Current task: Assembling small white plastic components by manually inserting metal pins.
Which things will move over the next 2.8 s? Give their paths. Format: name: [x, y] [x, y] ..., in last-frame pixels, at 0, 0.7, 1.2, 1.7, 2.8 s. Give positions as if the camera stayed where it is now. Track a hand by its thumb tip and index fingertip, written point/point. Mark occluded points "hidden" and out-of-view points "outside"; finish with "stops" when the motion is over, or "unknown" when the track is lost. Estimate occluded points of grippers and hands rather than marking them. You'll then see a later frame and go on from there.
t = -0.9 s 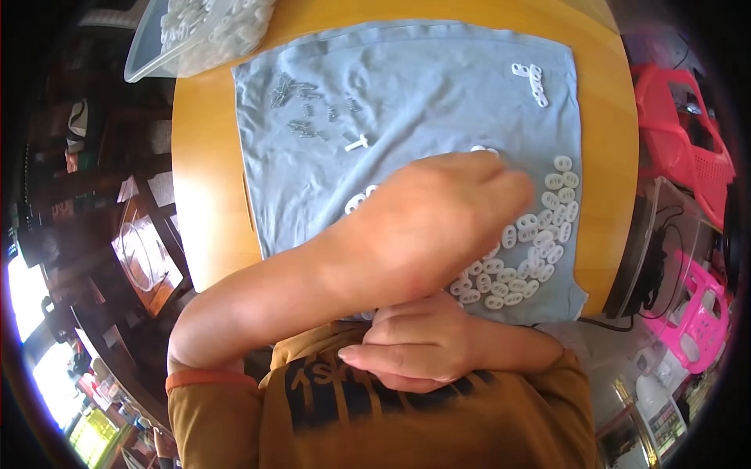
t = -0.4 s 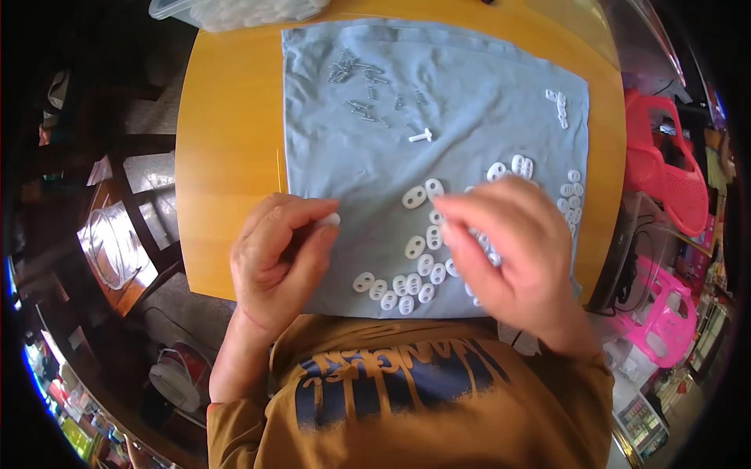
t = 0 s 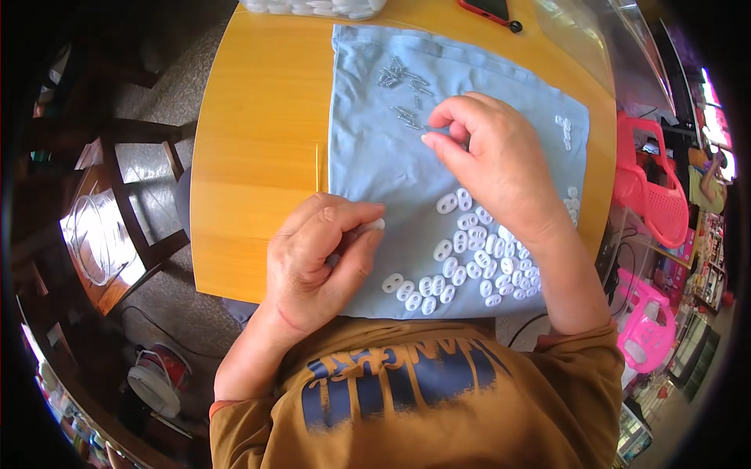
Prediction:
white oval plastic component: [377, 224] [370, 210] [368, 208] [370, 207] [560, 122]
left hand: [367, 234]/[376, 212] [363, 220]/[363, 203] [364, 217]/[361, 201] [363, 217]/[364, 201] [554, 126]/[553, 118]
right hand: [443, 136]/[451, 132] [440, 129]/[450, 132] [437, 131]/[448, 131] [477, 145]/[485, 141] [533, 241]/[550, 235]

